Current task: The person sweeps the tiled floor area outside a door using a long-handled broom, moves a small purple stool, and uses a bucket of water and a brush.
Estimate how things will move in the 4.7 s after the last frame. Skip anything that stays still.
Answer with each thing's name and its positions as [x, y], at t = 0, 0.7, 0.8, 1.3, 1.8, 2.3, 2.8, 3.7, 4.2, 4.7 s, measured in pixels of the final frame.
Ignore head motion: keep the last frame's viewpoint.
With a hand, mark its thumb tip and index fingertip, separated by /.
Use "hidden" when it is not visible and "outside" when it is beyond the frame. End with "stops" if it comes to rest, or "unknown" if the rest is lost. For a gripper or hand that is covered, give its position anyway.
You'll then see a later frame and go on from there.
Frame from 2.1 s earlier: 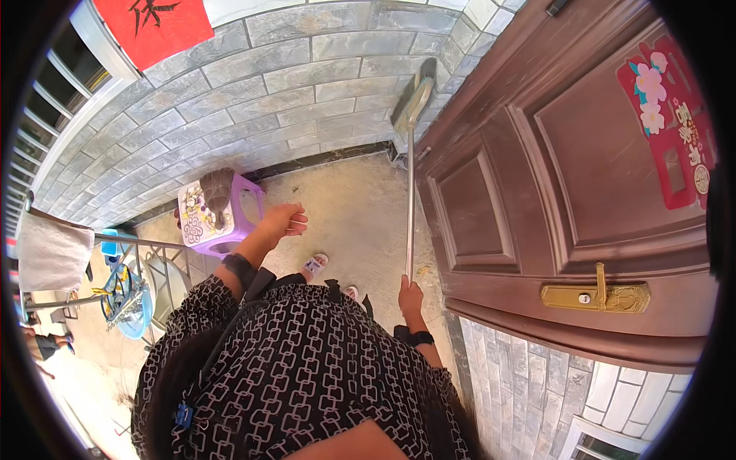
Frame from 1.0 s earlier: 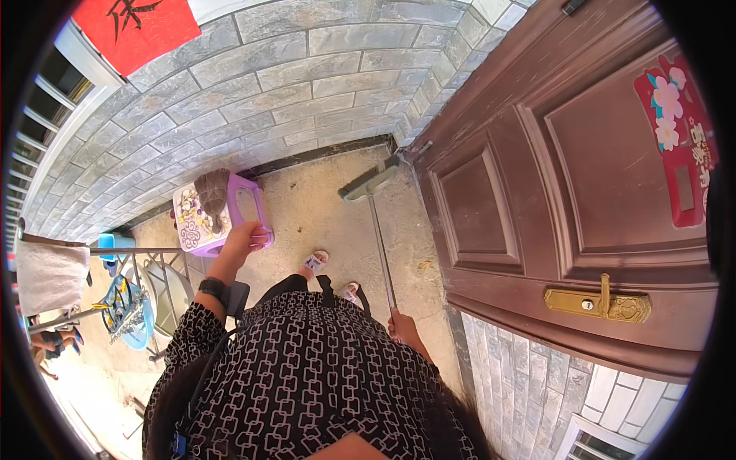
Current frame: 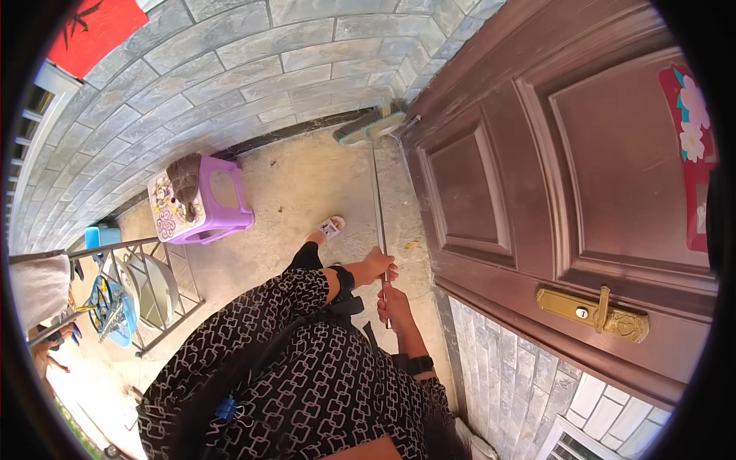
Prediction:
long-handled gray broom: [377, 195] [376, 167] [374, 172] [371, 163] [365, 148] [364, 141] [363, 139] [358, 144] [363, 148] [375, 164]
left hand: [395, 257]/[392, 263] [387, 221]/[383, 227] [384, 220]/[382, 227] [386, 209]/[383, 216] [383, 187]/[381, 196] [380, 184]/[376, 195] [376, 175]/[371, 186] [375, 183]/[369, 193] [378, 188]/[372, 198] [389, 207]/[383, 216]
right hand: [388, 284]/[381, 297] [384, 228]/[376, 242] [383, 228]/[375, 242] [385, 216]/[379, 229] [378, 199]/[376, 210] [376, 194]/[373, 207] [377, 178]/[372, 190] [376, 187]/[371, 198] [380, 191]/[373, 201] [390, 215]/[381, 224]

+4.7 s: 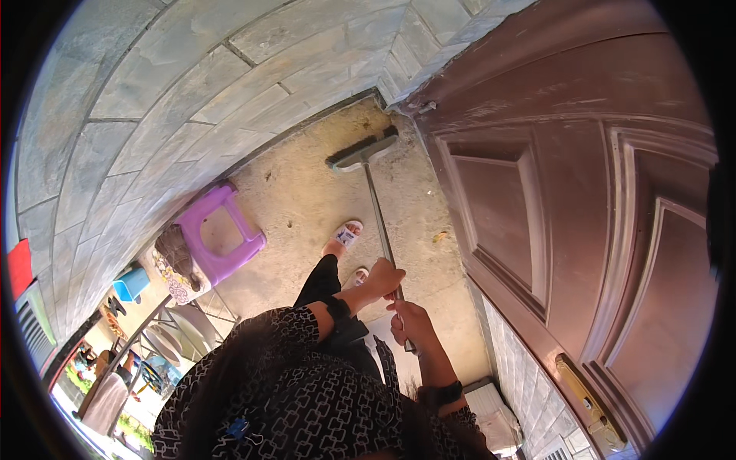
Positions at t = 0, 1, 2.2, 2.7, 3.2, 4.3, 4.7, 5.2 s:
long-handled gray broom: [377, 213] [377, 221] [390, 221] [400, 247] [399, 234] [398, 236] [415, 292] [423, 283]
left hand: [401, 269]/[394, 282] [392, 271]/[380, 277] [399, 288]/[385, 281] [396, 308]/[382, 300] [389, 294]/[388, 290] [401, 292]/[393, 298] [393, 336]/[389, 332] [406, 327]/[397, 324]
right hand: [399, 298]/[390, 306] [392, 301]/[381, 306] [400, 318]/[386, 317] [390, 328]/[378, 325] [399, 309]/[385, 309] [401, 319]/[389, 321] [395, 352]/[386, 347] [408, 351]/[397, 345]

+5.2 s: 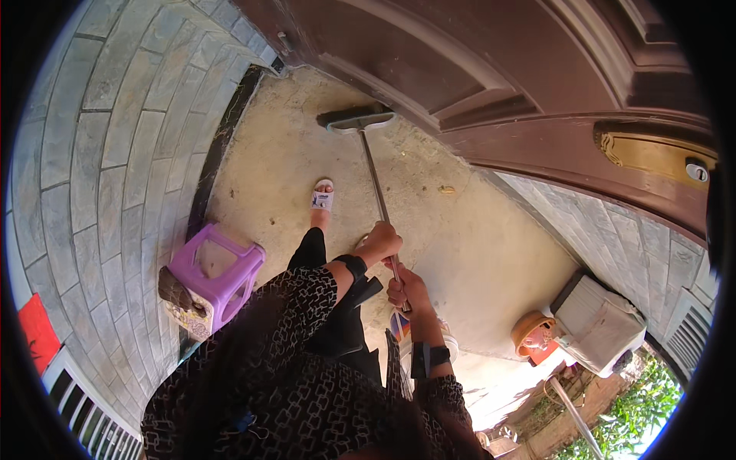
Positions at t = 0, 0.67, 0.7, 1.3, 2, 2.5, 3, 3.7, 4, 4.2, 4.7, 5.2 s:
long-handled gray broom: [375, 182] [431, 226] [433, 234] [432, 264] [449, 293] [485, 278] [395, 276] [527, 289] [508, 270] [489, 275] [440, 270] [440, 233]
left hand: [397, 245]/[387, 247] [416, 285]/[411, 282] [416, 291]/[411, 288] [416, 322]/[411, 318] [439, 353]/[424, 353] [277, 273]/[272, 272] [259, 309]/[258, 310] [274, 325]/[276, 325] [336, 338]/[334, 338] [336, 335]/[334, 335] [333, 343]/[333, 343] [328, 359]/[328, 360]
right hand: [400, 269]/[386, 269] [418, 303]/[406, 296] [419, 309]/[406, 302] [423, 340]/[411, 333] [435, 377]/[423, 369] [461, 322]/[465, 320] [416, 379]/[424, 364] [508, 319]/[505, 327] [494, 327]/[504, 310] [500, 337]/[506, 317] [461, 325]/[465, 302] [455, 293]/[456, 282]

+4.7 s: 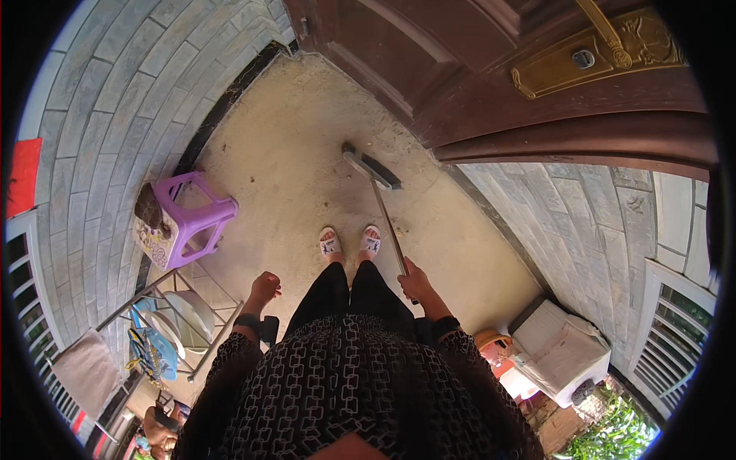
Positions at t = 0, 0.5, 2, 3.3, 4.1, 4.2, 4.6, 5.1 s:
long-handled gray broom: [386, 219] [389, 179] [405, 251] [357, 231] [355, 177] [356, 171] [257, 182] [281, 97]
left hand: [275, 279]/[276, 281] [268, 301]/[268, 303] [333, 330]/[333, 331] [314, 344]/[316, 343] [305, 338]/[308, 337] [309, 340]/[312, 340] [302, 315]/[307, 316] [293, 276]/[298, 278]
right hand: [402, 278]/[408, 257] [397, 240]/[400, 231] [457, 295]/[463, 296] [388, 270]/[394, 274] [404, 226]/[410, 226] [391, 216]/[399, 217] [319, 188]/[326, 183] [308, 132]/[313, 132]

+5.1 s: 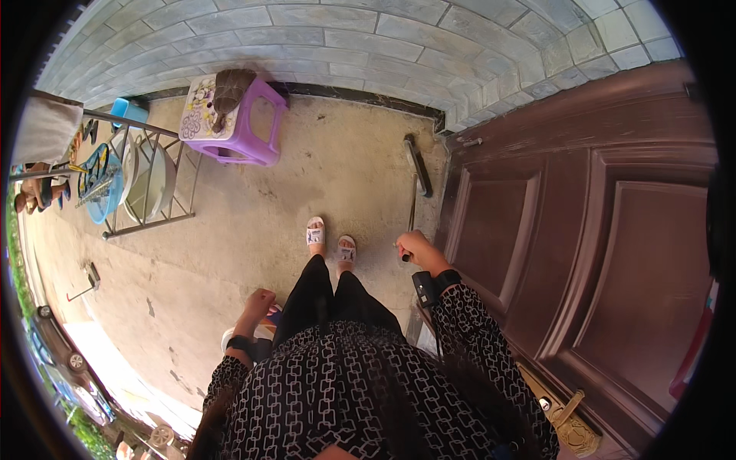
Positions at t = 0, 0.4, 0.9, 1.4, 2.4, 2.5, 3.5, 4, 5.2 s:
long-handled gray broom: [414, 198] [333, 175] [419, 146] [434, 128] [435, 136] [439, 133] [395, 118] [366, 119] [339, 111]
left hand: [273, 294]/[273, 296] [354, 222]/[355, 234] [432, 185]/[432, 190] [450, 165]/[451, 167] [469, 168]/[472, 174] [472, 167]/[475, 173] [442, 146]/[445, 151] [394, 141]/[397, 146] [369, 137]/[369, 141]
right hand: [397, 241]/[400, 247] [365, 242]/[373, 247] [410, 175]/[413, 178] [443, 154]/[449, 157] [488, 196]/[484, 185] [490, 193]/[488, 179] [471, 168]/[470, 158] [407, 160]/[407, 151] [370, 163]/[373, 142]

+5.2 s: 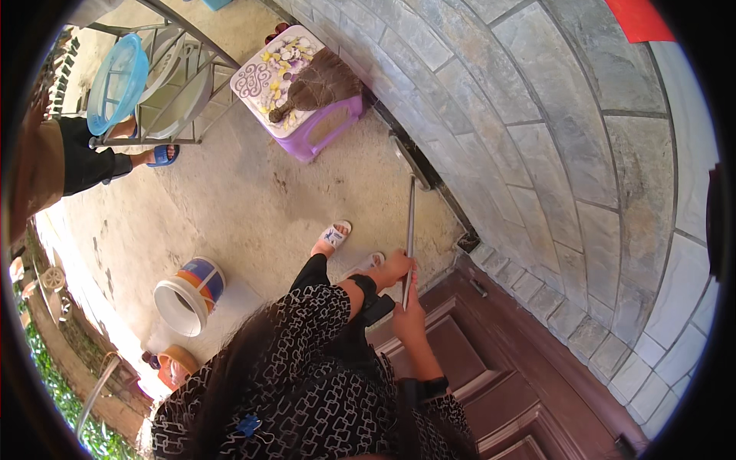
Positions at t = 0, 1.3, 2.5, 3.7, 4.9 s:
long-handled gray broom: [411, 219] [394, 290] [454, 323] [417, 345] [408, 346]
left hand: [413, 263]/[411, 263] [389, 310]/[388, 309] [365, 314]/[361, 302] [230, 250]/[232, 244] [228, 275]/[229, 271]
right hand: [399, 308]/[415, 285] [396, 409]/[399, 387] [370, 366]/[355, 372] [353, 362]/[332, 363] [394, 368]/[386, 373]

